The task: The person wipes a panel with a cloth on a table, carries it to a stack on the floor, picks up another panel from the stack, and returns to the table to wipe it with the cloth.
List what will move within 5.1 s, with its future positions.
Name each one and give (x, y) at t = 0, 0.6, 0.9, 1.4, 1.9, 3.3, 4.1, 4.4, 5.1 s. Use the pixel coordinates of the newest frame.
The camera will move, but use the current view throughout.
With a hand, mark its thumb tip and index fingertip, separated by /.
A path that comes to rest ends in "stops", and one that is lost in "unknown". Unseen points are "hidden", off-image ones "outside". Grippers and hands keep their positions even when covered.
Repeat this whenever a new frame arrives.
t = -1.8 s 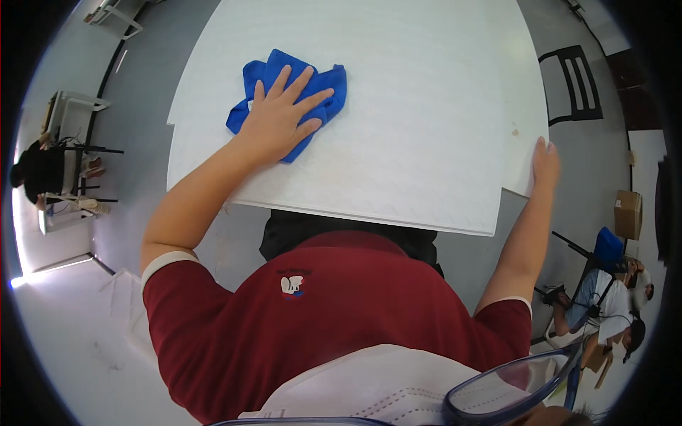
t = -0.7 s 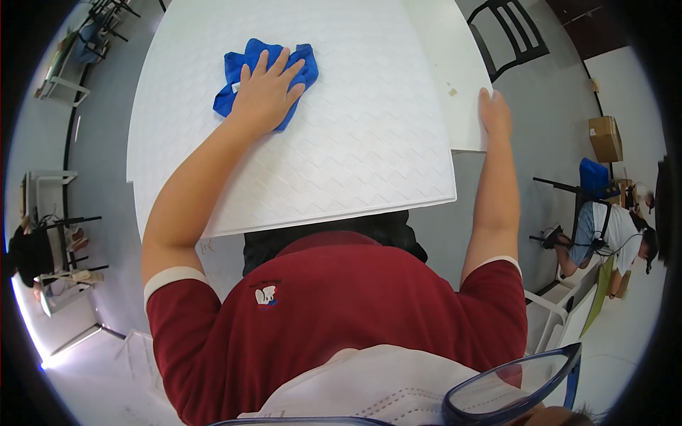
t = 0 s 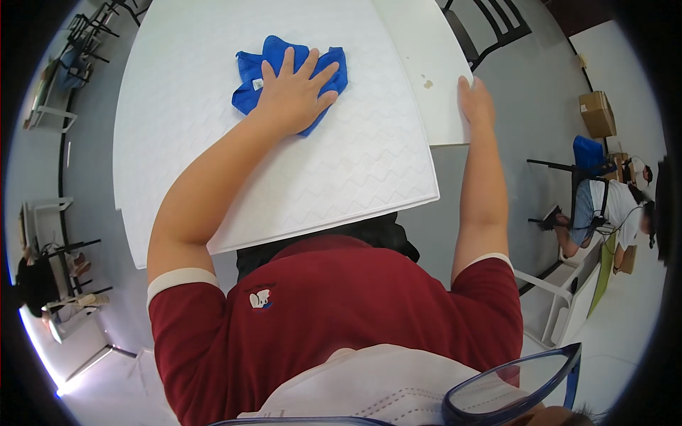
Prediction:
blue cloth: (290, 83) (293, 82) (271, 102) (276, 87) (351, 61) (389, 117) (385, 153) (371, 155) (296, 173)
left hand: (330, 94)/(332, 65) (331, 93)/(328, 62) (201, 77)/(208, 33) (116, 239)/(105, 225) (123, 229)/(112, 222) (124, 224)/(112, 218) (125, 225)/(111, 218) (125, 224)/(113, 216) (117, 232)/(106, 225)
right hand: (462, 79)/(473, 81) (462, 77)/(478, 76) (358, 67)/(367, 35) (259, 107)/(256, 79) (342, 60)/(344, 41) (388, 126)/(383, 100) (382, 180)/(372, 151) (379, 172)/(365, 145) (302, 196)/(285, 160)

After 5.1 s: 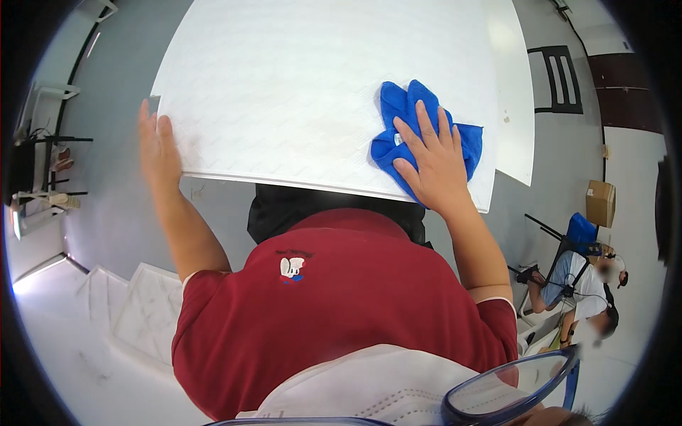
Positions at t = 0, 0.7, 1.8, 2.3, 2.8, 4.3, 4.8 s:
blue cloth: (424, 138) (354, 126) (315, 117) (288, 108) (199, 116) (236, 57) (218, 30)
left hand: (162, 114)/(145, 104) (113, 146)/(120, 124) (358, 152)/(370, 116) (308, 122)/(319, 103) (224, 133)/(210, 96) (267, 68)/(263, 41) (233, 21)/(228, 8)
right hand: (398, 160)/(400, 123) (333, 151)/(327, 108) (496, 135)/(504, 113) (509, 174)/(503, 167) (498, 171)/(482, 167) (515, 129)/(512, 129) (517, 133)/(512, 132)

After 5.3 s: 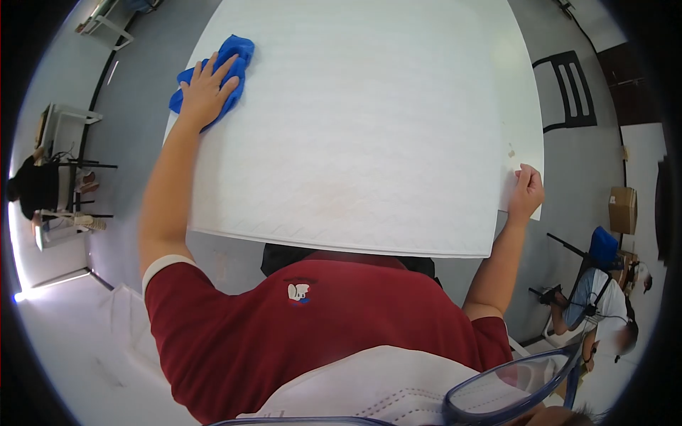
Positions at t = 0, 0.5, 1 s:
blue cloth: (213, 80) (218, 80) (310, 73)
left hand: (237, 81)/(234, 58) (237, 70)/(234, 53) (349, 84)/(352, 54)

